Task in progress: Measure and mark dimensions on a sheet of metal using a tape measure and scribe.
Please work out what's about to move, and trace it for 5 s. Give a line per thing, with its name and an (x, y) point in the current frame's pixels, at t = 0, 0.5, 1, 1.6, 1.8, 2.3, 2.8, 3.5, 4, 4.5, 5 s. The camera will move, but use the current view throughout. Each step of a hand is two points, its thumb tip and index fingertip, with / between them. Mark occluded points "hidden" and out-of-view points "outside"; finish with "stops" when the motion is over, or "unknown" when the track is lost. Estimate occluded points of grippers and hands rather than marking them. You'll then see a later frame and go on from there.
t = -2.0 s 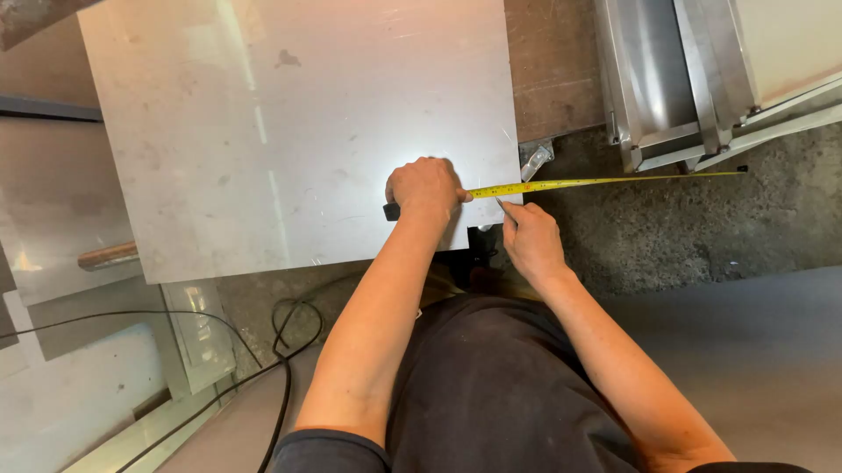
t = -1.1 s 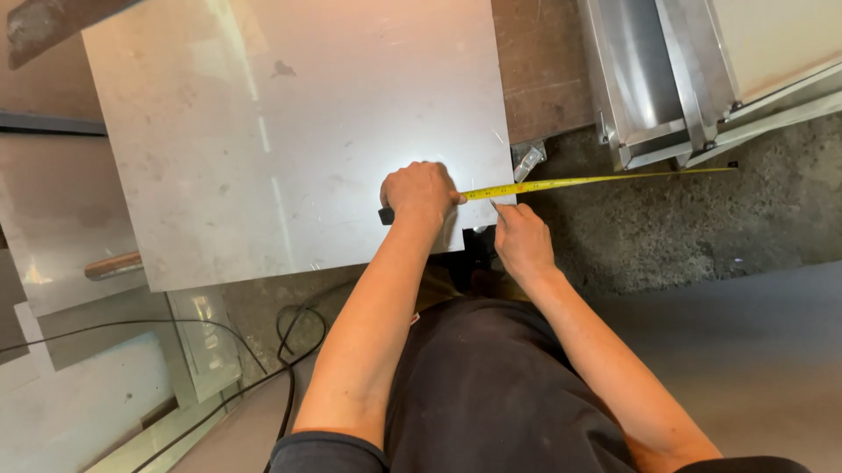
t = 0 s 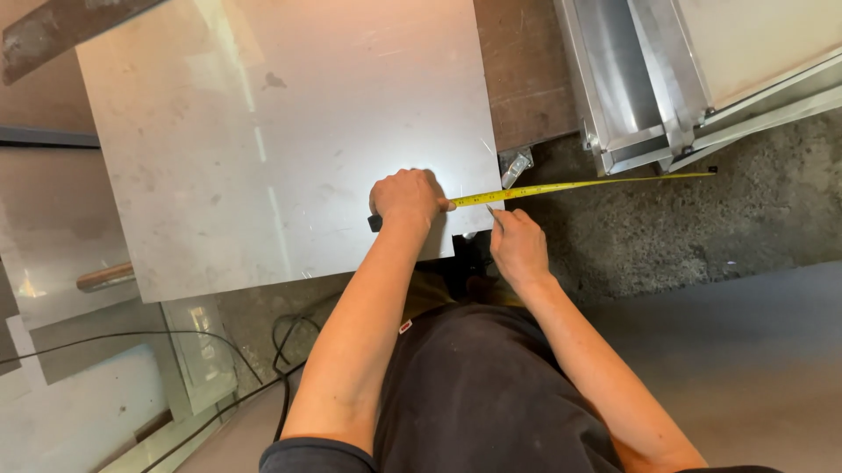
black and green tape measure with yellow blade: (391, 209) (390, 210) (388, 210) (389, 211) (390, 211) (392, 214) (348, 322) (543, 128) (638, 41) outside outside
thin metal scribe: (496, 218) (497, 216) (497, 218) (494, 217) (495, 218) (487, 236) (557, 301) hidden hidden hidden (427, 257)
large rusty L-shaped steel square: (72, 26) (72, 26) (72, 26) (72, 26) (72, 26) (72, 26) (72, 26) (72, 26) outside outside (345, 34)
left hand: (456, 211)/(413, 204) (458, 212)/(413, 204) (456, 212)/(412, 204) (455, 212)/(414, 209) (457, 213)/(415, 207) (455, 213)/(423, 203) (395, 314)/(375, 306) (498, 49)/(513, 70) outside (226, 3)/outside (356, 51)/(322, 57)
right hand: (495, 221)/(494, 215) (495, 220)/(496, 214) (495, 222)/(495, 214) (494, 220)/(491, 216) (494, 220)/(494, 216) (490, 243)/(488, 231) (549, 245)/(537, 250) (548, 137)/(549, 124) unknown

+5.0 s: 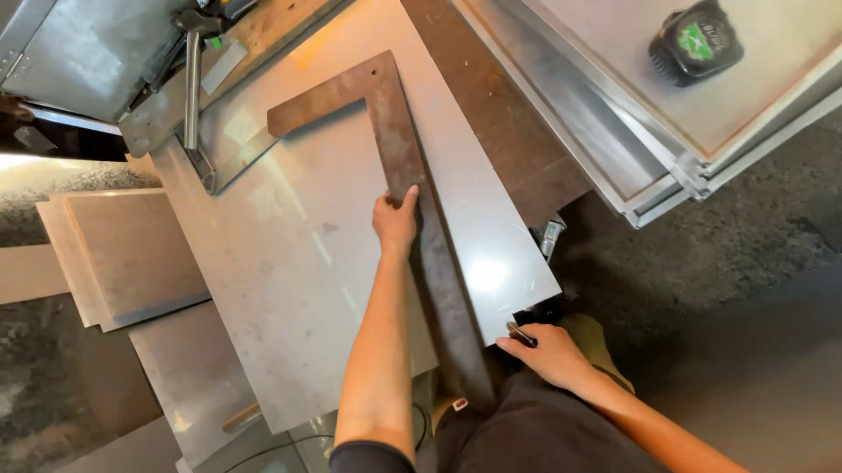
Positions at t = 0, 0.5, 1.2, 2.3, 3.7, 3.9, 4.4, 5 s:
thin metal scribe: (522, 335) (531, 339) (557, 332) (559, 336) (558, 334) (557, 334) (558, 331) (553, 329)
large rusty L-shaped steel square: (410, 191) (439, 191) (469, 173) (470, 167) (464, 161) stops
left hand: (419, 190)/(396, 199) (425, 182)/(414, 183) (496, 195)/(432, 162) (489, 196)/(439, 162) (489, 197)/(440, 161) (486, 197)/(439, 162) (484, 196)/(441, 160) (481, 195)/(459, 165)
right hand: (505, 340)/(516, 335) (511, 340)/(519, 338) (539, 326)/(545, 319) (542, 326)/(545, 314) (540, 322)/(543, 315) (540, 323)/(543, 315) (540, 320)/(542, 312) (534, 317)/(536, 310)

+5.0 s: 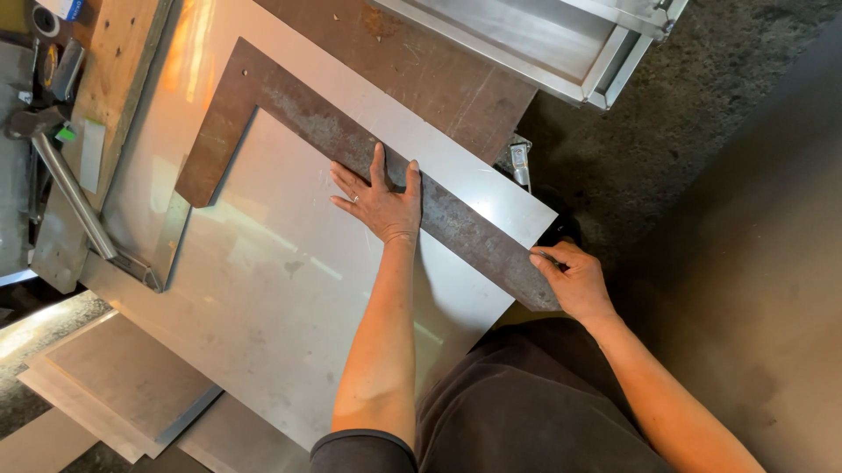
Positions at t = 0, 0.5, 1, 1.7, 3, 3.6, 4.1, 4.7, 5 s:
thin metal scribe: (555, 263) (504, 194) (375, 134) hidden (572, 251) (570, 224) stops
large rusty L-shaped steel square: (362, 150) (359, 153) (354, 150) (354, 152) (361, 156) (366, 140) (376, 144) (369, 134) (370, 133)
left hand: (417, 165)/(379, 145) (449, 213)/(372, 151) (447, 233)/(373, 154) (447, 227)/(369, 151) (446, 223)/(370, 153) (439, 158)/(361, 147) (444, 162)/(369, 149) (446, 157)/(372, 141) (447, 155)/(372, 140)
right hand: (531, 260)/(530, 251) (503, 203)/(507, 173) (382, 137)/(373, 127) (538, 254)/(526, 247) (587, 279)/(574, 264) (548, 246)/(554, 249) (545, 244)/(551, 243) stops

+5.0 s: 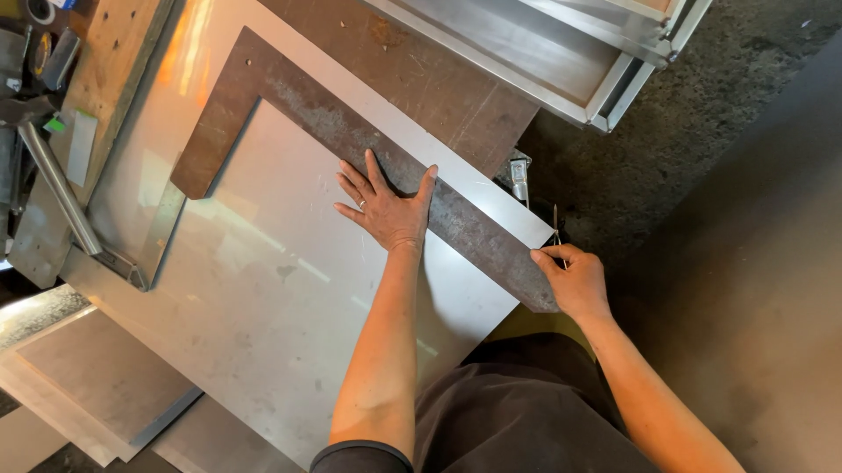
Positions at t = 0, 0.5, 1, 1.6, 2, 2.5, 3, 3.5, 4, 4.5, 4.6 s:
thin metal scribe: (556, 236) (554, 230) (551, 234) (557, 265) (560, 266) (551, 278) (614, 187) (622, 136) (647, 169) (675, 205) (688, 238)
large rusty L-shaped steel square: (362, 145) (353, 145) (350, 147) (347, 172) (333, 212) (330, 222) (397, 140) (407, 86) (412, 94) (435, 168) (450, 195)
left hand: (438, 170)/(364, 151) (437, 171)/(364, 151) (437, 173)/(367, 151) (435, 186)/(355, 170) (434, 211)/(357, 199) (432, 211)/(360, 196) (446, 251)/(400, 230) (477, 298)/(420, 292) (482, 294)/(424, 290) (465, 298)/(415, 296) (438, 291)/(401, 288)
right hand: (532, 255)/(537, 256) (531, 254)/(535, 256) (529, 255)/(532, 258) (529, 270)/(538, 271) (538, 287)/(549, 287) (532, 290)/(542, 294) (590, 199)/(606, 210) (607, 141)/(618, 157) (602, 145)/(612, 158) (645, 227)/(668, 230) (653, 257)/(679, 258)

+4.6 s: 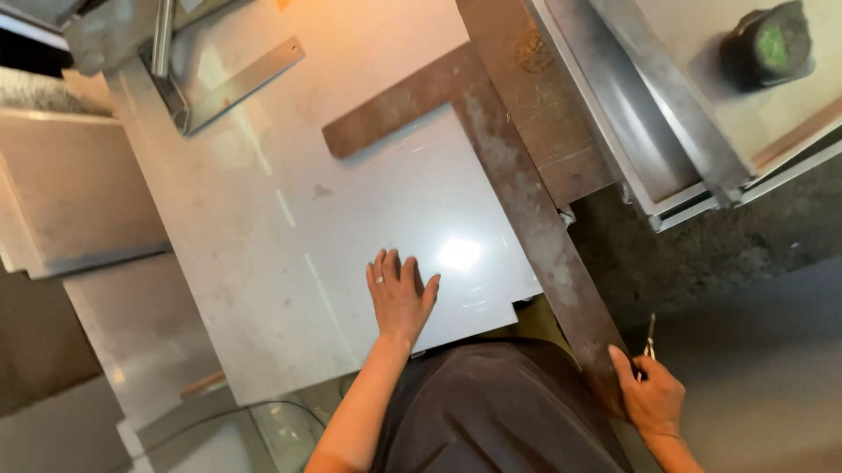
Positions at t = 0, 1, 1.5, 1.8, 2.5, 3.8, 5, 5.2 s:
thin metal scribe: (649, 348) hidden hidden (488, 184) (488, 176) hidden hidden hidden
large rusty L-shaped steel square: (522, 197) (539, 151) (551, 111) (519, 182) stops
small silver try square: (213, 102) (213, 102) (213, 102) (213, 102) (282, 158) (474, 332) (459, 304) (456, 304)
left hand: (438, 276)/(408, 254) (445, 284)/(413, 252) (428, 315)/(395, 281) (280, 176)/(251, 157) (296, 162)/(272, 139) (458, 387)/(428, 341) (446, 352)/(450, 317) (451, 352)/(447, 299)
right hand: (616, 348)/(632, 361) (612, 241)/(631, 264) (635, 240)/(660, 255) (459, 214)/(471, 185) (459, 206)/(478, 175) (495, 347)/(492, 345) (480, 316)/(476, 312) (480, 315)/(475, 310)

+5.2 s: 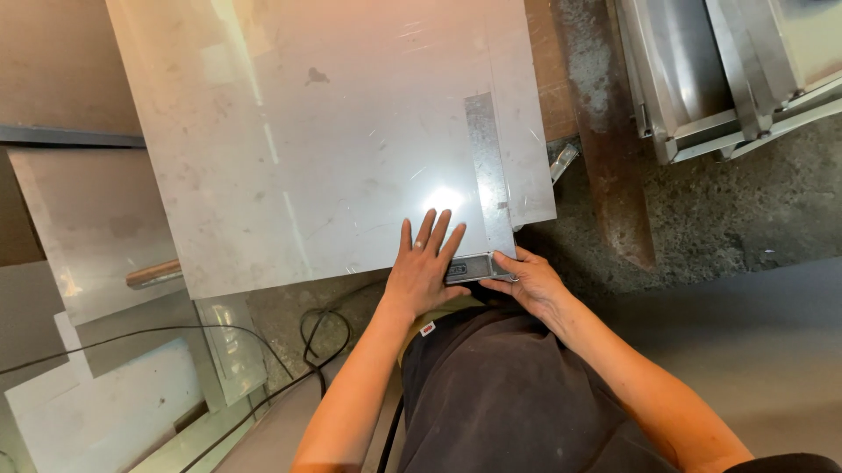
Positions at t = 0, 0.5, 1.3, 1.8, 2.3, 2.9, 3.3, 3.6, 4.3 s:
thin metal scribe: hidden hidden hidden hidden hidden hidden hidden (527, 254) outside
small silver try square: (496, 223) (497, 227) (498, 219) (502, 217) (500, 221) (496, 222) (506, 239) (490, 217) (337, 28)
left hand: (462, 286)/(468, 228) (495, 208)/(484, 131) (489, 209)/(484, 126) (489, 208)/(487, 123) (483, 209)/(480, 127) (481, 212)/(480, 126) (492, 245)/(478, 194) (468, 294)/(453, 251) (353, 92)/(339, 74)
right hand: (498, 252)/(490, 247) (499, 254)/(490, 250) (502, 251)/(493, 248) (504, 250)/(494, 249) (501, 253)/(490, 252) (500, 254)/(489, 253) (513, 266)/(501, 263) (523, 265)/(507, 267) (731, 13)/outside

